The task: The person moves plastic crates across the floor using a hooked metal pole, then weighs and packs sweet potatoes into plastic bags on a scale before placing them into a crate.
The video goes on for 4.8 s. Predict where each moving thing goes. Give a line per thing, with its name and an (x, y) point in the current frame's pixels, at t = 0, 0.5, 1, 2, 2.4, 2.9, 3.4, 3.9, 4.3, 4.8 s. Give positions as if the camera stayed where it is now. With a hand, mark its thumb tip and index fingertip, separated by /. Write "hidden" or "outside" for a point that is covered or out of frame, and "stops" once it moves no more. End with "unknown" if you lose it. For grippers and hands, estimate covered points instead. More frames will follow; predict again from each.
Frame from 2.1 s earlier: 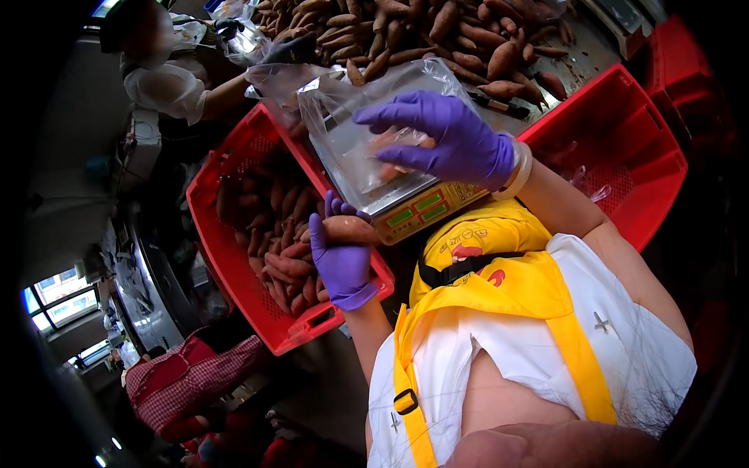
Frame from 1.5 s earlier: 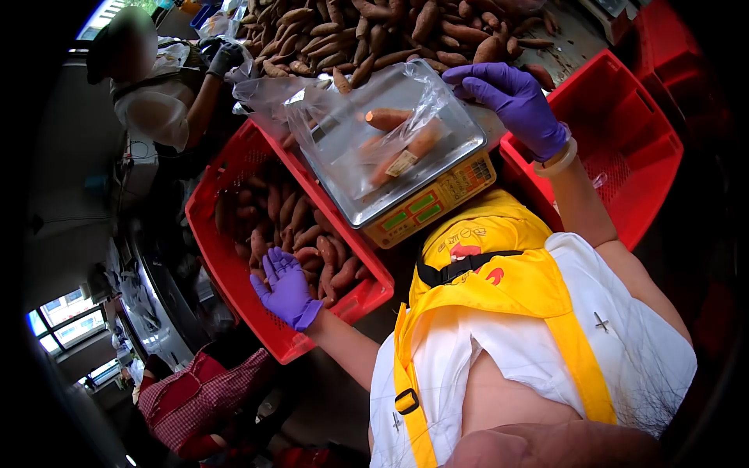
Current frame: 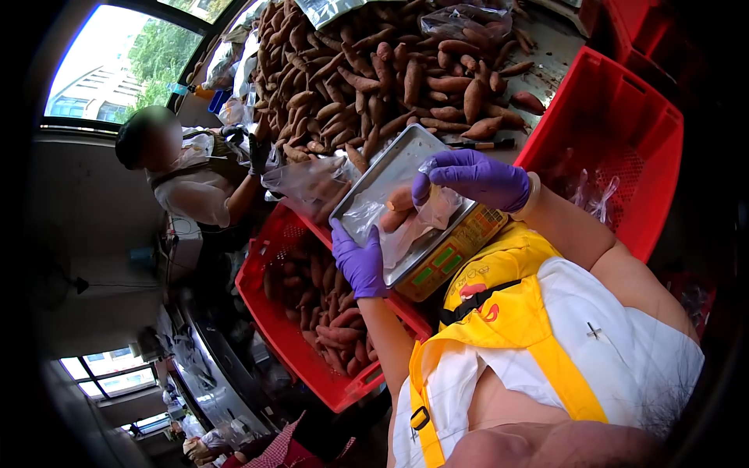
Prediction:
clear plastic bag of sweet potatoes: (405, 218) (400, 223) (414, 216) (402, 230) (401, 201) (396, 196) (381, 216) (378, 230) (383, 237) (397, 230)
sweet potato with cut tip: (401, 197) (401, 197) (397, 237) (308, 262) hidden hidden hidden hidden hidden hidden
tapered sweet potato: (412, 82) (412, 82) (412, 82) (412, 82) (412, 82) (376, 111) (370, 218) (389, 233) (387, 233) (397, 228)
left hand: (372, 227)/(333, 216) (359, 242)/(341, 233) (350, 267)/(360, 256) (357, 244)/(360, 229) (334, 251)/(341, 236) (330, 239)/(337, 227) (302, 235)/(312, 211) (326, 248)/(325, 227) (336, 249)/(331, 226) (316, 279)/(307, 269)
right hand: (435, 179)/(421, 196) (447, 214)/(438, 216) (396, 242)/(394, 231) (326, 200)/(310, 189) (421, 83)/(418, 76) (357, 90)/(364, 83) (393, 212)/(375, 205) (420, 218)/(411, 215) (402, 232)/(389, 231) (434, 204)/(435, 149)

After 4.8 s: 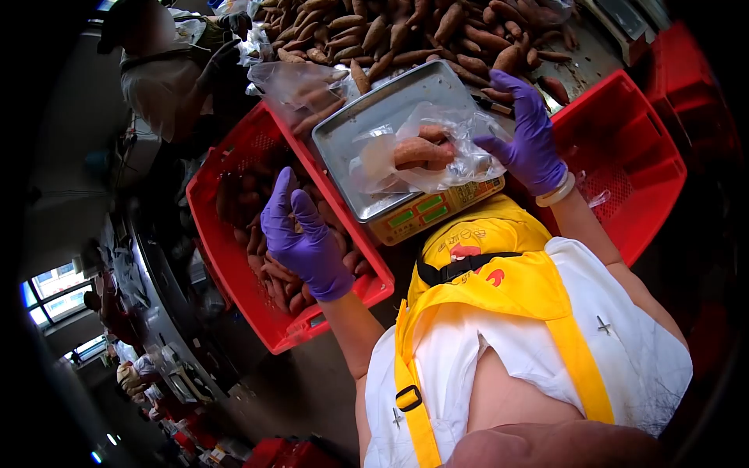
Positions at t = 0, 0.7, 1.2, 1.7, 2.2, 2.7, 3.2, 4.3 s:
clear plastic bag of sweet potatoes: (419, 154) (418, 156) (414, 166) (408, 157) (412, 163) (412, 170) (417, 171) (582, 222)
left hand: (302, 190)/(290, 176) (365, 133)/(364, 131) (368, 133)/(367, 112) (338, 166)/(336, 160) (349, 156)/(347, 133) (389, 166)/(385, 157) (364, 145)/(365, 123) (445, 173)/(446, 155)
right hand: (473, 139)/(494, 83) (469, 126)/(470, 123) (401, 135)/(376, 112) (446, 169)/(450, 167) (463, 167)/(454, 165) (396, 157)/(391, 150) (437, 168)/(436, 149) (590, 205)/(597, 206)

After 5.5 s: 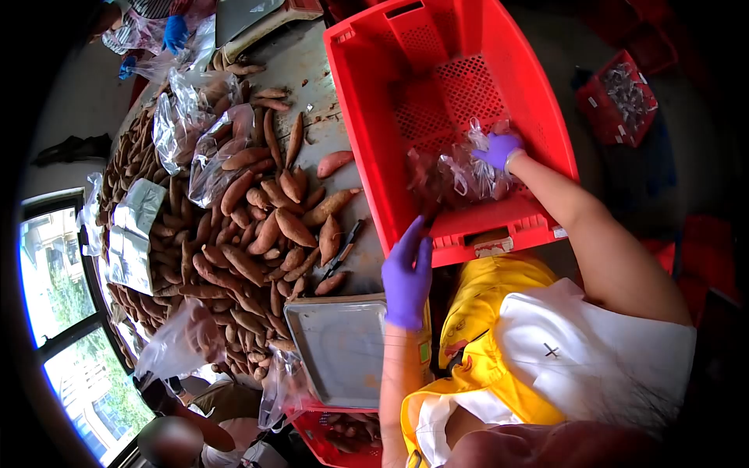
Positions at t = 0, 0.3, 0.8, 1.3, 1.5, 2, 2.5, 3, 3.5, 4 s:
clear plastic bag of sweet potatoes: (501, 158) (502, 140) (495, 145) (487, 159) (483, 182) hidden hidden hidden hidden hidden
clear plastic bag of sweet potatoes: (187, 339) (187, 339) (187, 339) (187, 339) (187, 339) (206, 285) outside (356, 415) (357, 427) (362, 441)
tied bag of sweet potatoes: (482, 173) (482, 173) (478, 170) (460, 171) stops
left hand: (425, 239)/(419, 221) (473, 176)/(451, 183) (464, 184)/(460, 183) (460, 205)/(460, 203) (443, 219)/(439, 214) (372, 376)/(368, 361) (327, 452)/(308, 448) (363, 397)/(351, 397) (387, 444)/(355, 454) (386, 435)/(350, 458)
right hand: (479, 155)/(490, 142) (477, 160)/(472, 150) (491, 148)/(493, 146) (487, 178)/(492, 173) (462, 165)/(462, 151) (198, 283)/(184, 260) (187, 437)/(198, 427) (321, 437)/(319, 421) (336, 409)/(326, 398) (389, 433)/(375, 436)

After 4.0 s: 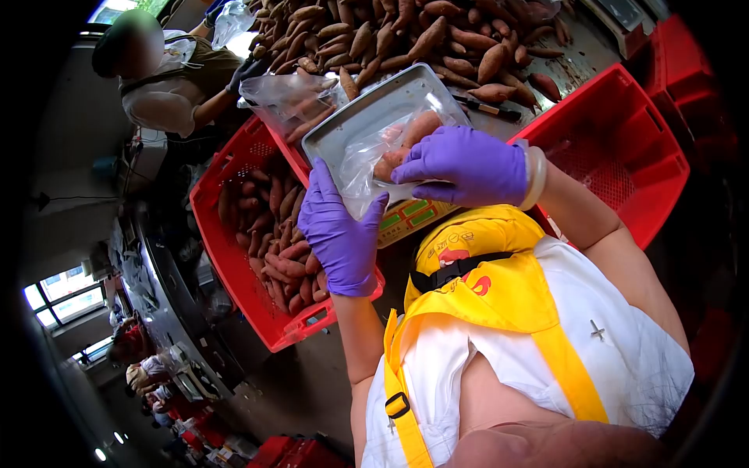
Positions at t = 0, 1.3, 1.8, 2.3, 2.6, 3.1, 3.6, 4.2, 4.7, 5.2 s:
clear plastic bag of sweet potatoes: hidden hidden hidden hidden (582, 225) (582, 225) (582, 225) (582, 225) (582, 225) (591, 211)
clear plastic bag of sweet potatoes: (392, 158) (394, 166) (405, 156) (393, 166) (396, 171) (400, 162) (409, 171) (422, 162) (612, 166) (614, 230)
left hand: (379, 198)/(323, 163) (328, 220)/(289, 201) (340, 180)/(349, 169) (372, 144)/(369, 123) (331, 155)/(329, 145) (330, 159)/(331, 148) (384, 162)/(390, 147) (417, 113)/(416, 88) (576, 165)/(586, 156) (599, 216)/(607, 224)
right hand: (421, 188)/(409, 172) (461, 127)/(478, 49) (450, 114)/(452, 101) (374, 133)/(341, 112) (411, 154)/(411, 155) (435, 180)/(438, 177) (357, 152)/(349, 144) (426, 167)/(425, 120) (620, 181)/(621, 179) (629, 237)/(632, 237)

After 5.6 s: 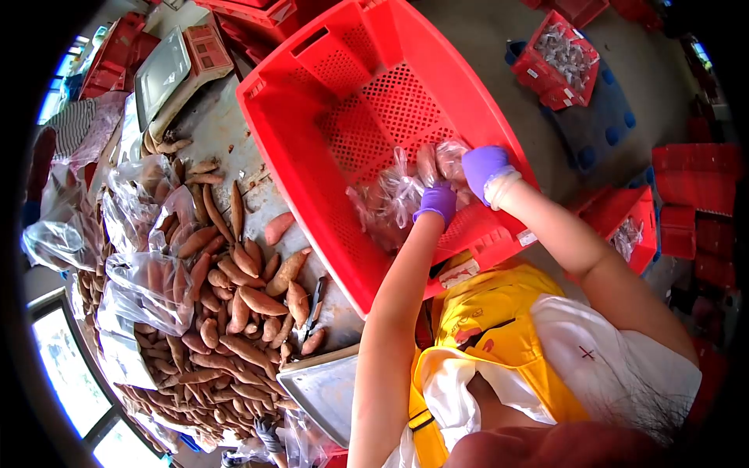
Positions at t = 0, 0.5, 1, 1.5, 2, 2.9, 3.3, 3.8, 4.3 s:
tied bag of sweet potatoes: (370, 214) (370, 214) (370, 214) (380, 226) (378, 229) (367, 209) (371, 207) (368, 216) (367, 203)
left hand: (451, 202)/(450, 192) (447, 252)/(443, 234) (404, 308)/(392, 288) (396, 350)/(384, 336) (389, 350)/(378, 335) (369, 222)/(357, 218) (372, 221)/(371, 223) (371, 233)/(376, 235) (389, 206)/(378, 198)
right hand: (465, 168)/(472, 165) (406, 178)/(402, 168) (399, 182)/(393, 169) (375, 223)/(368, 222) (353, 222)/(355, 229) (405, 199)/(404, 196) (411, 199)/(408, 196) (418, 170)/(420, 163) (424, 194)/(423, 190)

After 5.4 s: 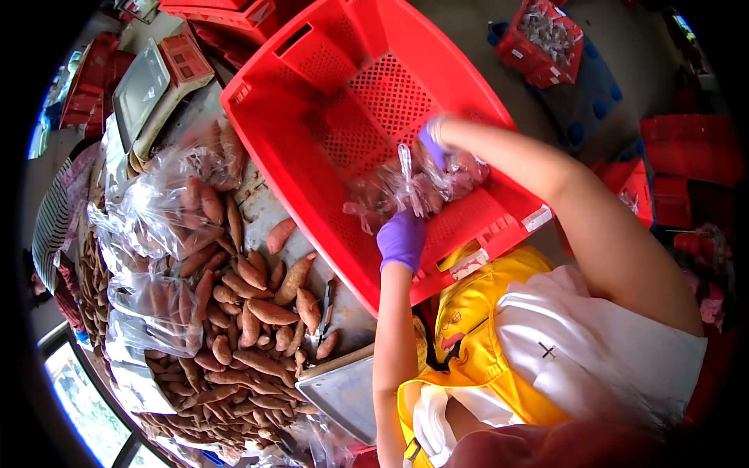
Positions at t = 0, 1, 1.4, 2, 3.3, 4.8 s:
clear plastic bag of sweet potatoes: hidden (125, 316) (173, 353) outside (406, 465) outside
left hand: (416, 218)/(411, 224) (385, 401)/(378, 393) (421, 443)/(416, 437) (395, 465)/outside outside outside
right hand: (440, 167)/(429, 150) (136, 334)/(99, 294) (134, 371)/(135, 379) outside (417, 465)/outside outside

